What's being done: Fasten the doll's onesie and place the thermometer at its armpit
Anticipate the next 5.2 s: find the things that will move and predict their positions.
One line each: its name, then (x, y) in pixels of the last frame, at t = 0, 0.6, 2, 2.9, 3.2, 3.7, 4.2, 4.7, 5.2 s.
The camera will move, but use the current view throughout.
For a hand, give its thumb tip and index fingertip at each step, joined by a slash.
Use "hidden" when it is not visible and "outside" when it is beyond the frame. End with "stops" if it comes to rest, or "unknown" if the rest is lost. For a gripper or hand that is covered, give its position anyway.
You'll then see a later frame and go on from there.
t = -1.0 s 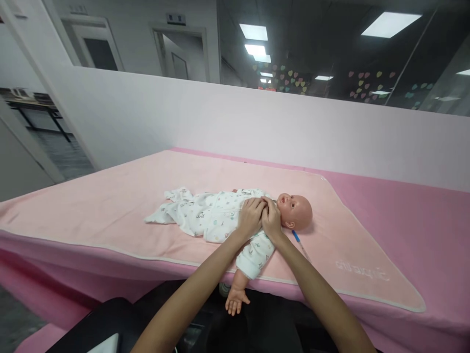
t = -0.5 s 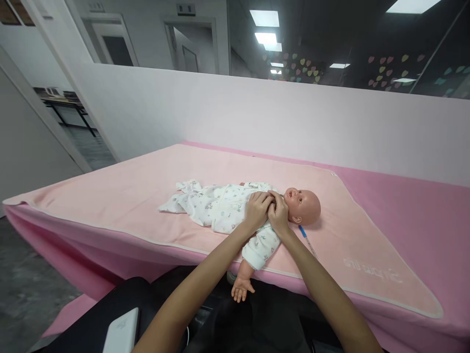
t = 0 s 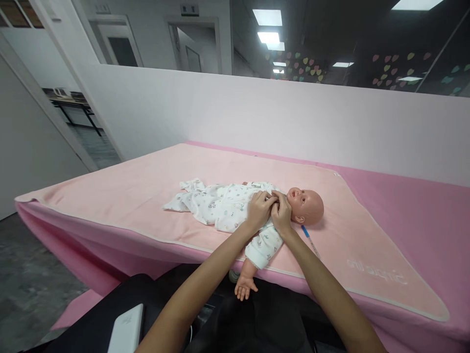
left hand: (274, 200)/(276, 201) (273, 200)/(276, 199) (274, 199)/(274, 200) (256, 204)/(260, 203) (256, 203)/(258, 202) (254, 204)/(256, 204) (255, 202)/(257, 203) stops
right hand: (275, 204)/(269, 192) (276, 203)/(272, 190) (275, 202)/(274, 188) (280, 203)/(272, 194) (270, 206)/(263, 202) (266, 202)/(262, 203) stops

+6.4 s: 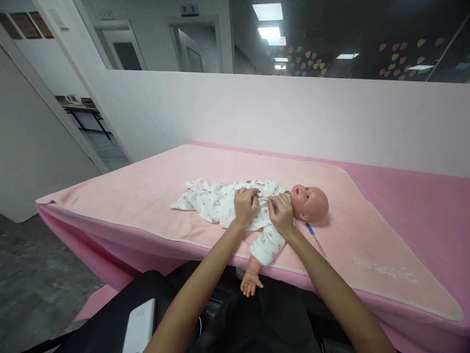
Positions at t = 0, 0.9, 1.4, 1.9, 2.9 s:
white patterned doll onesie: (231, 204) (243, 207) (246, 208) stops
left hand: (253, 197)/(260, 195) (241, 204)/(243, 204) (242, 203)/(243, 203) (245, 205)/(247, 202) (243, 202)/(246, 200)

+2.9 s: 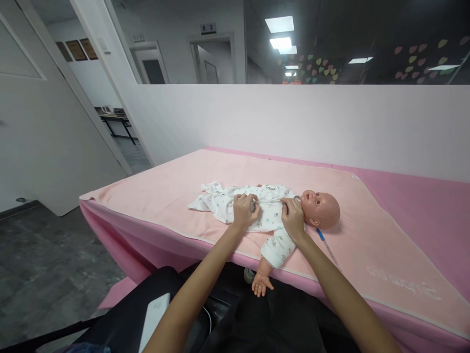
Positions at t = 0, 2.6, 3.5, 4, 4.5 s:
thermometer with blue tip: (327, 245) (292, 193) hidden hidden hidden
left hand: (255, 204)/(257, 203) (273, 184)/(274, 185) (279, 173)/(286, 174) (258, 176)/(263, 180) (260, 184)/(264, 182)
right hand: (286, 204)/(279, 202) (307, 197)/(301, 196) (287, 185)/(290, 184) (295, 184)/(294, 190) (310, 193)/(305, 191)

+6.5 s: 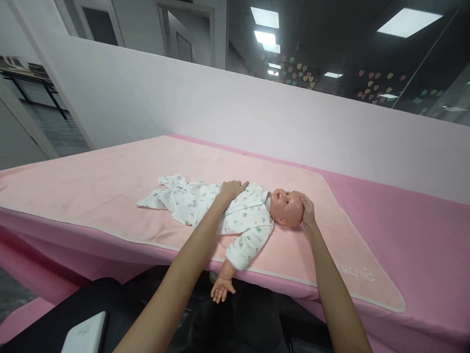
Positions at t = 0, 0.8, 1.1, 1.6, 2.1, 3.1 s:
left hand: (248, 183)/(241, 191) (248, 183)/(241, 191) (248, 183)/(241, 191) (248, 183)/(241, 192) (248, 183)/(241, 191) (265, 210)/(267, 202)

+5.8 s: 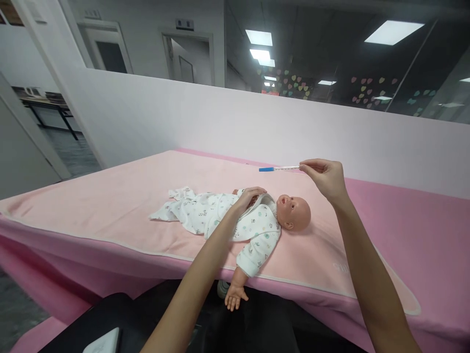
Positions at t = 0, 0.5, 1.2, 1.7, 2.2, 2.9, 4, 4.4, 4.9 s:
thermometer with blue tip: (280, 169) (302, 244) stops
left hand: (262, 193)/(265, 194) (264, 198)/(266, 196) (263, 199)/(266, 198) (265, 204)/(269, 204) (265, 204)/(269, 203) (264, 208)/(267, 206) (254, 213)/(261, 200) (249, 204)/(252, 199) (248, 205)/(252, 203)
right hand: (301, 166)/(300, 165) (319, 246)/(317, 246) (266, 211)/(263, 205) (268, 208)/(264, 207) (267, 207)/(262, 205) (267, 208)/(264, 205) (267, 207)/(264, 202) (251, 207)/(249, 206) (252, 208)/(249, 208)

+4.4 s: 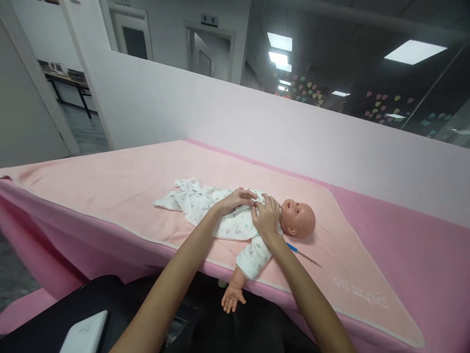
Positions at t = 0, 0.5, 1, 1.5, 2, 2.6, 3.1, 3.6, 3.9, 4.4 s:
left hand: (255, 205)/(259, 199) (254, 205)/(258, 204) (255, 208)/(258, 205) (256, 210)/(258, 206) (253, 210)/(260, 200) (251, 209)/(258, 200) (250, 209)/(254, 200) (227, 205)/(234, 202) (219, 205)/(231, 201) (235, 213)/(238, 210)
right hand: (256, 207)/(254, 206) (257, 208)/(254, 208) (257, 207)/(255, 208) (259, 207)/(257, 209) (259, 206)/(257, 208) (253, 209)/(252, 205) (254, 207)/(252, 205) (239, 211)/(238, 211) stops

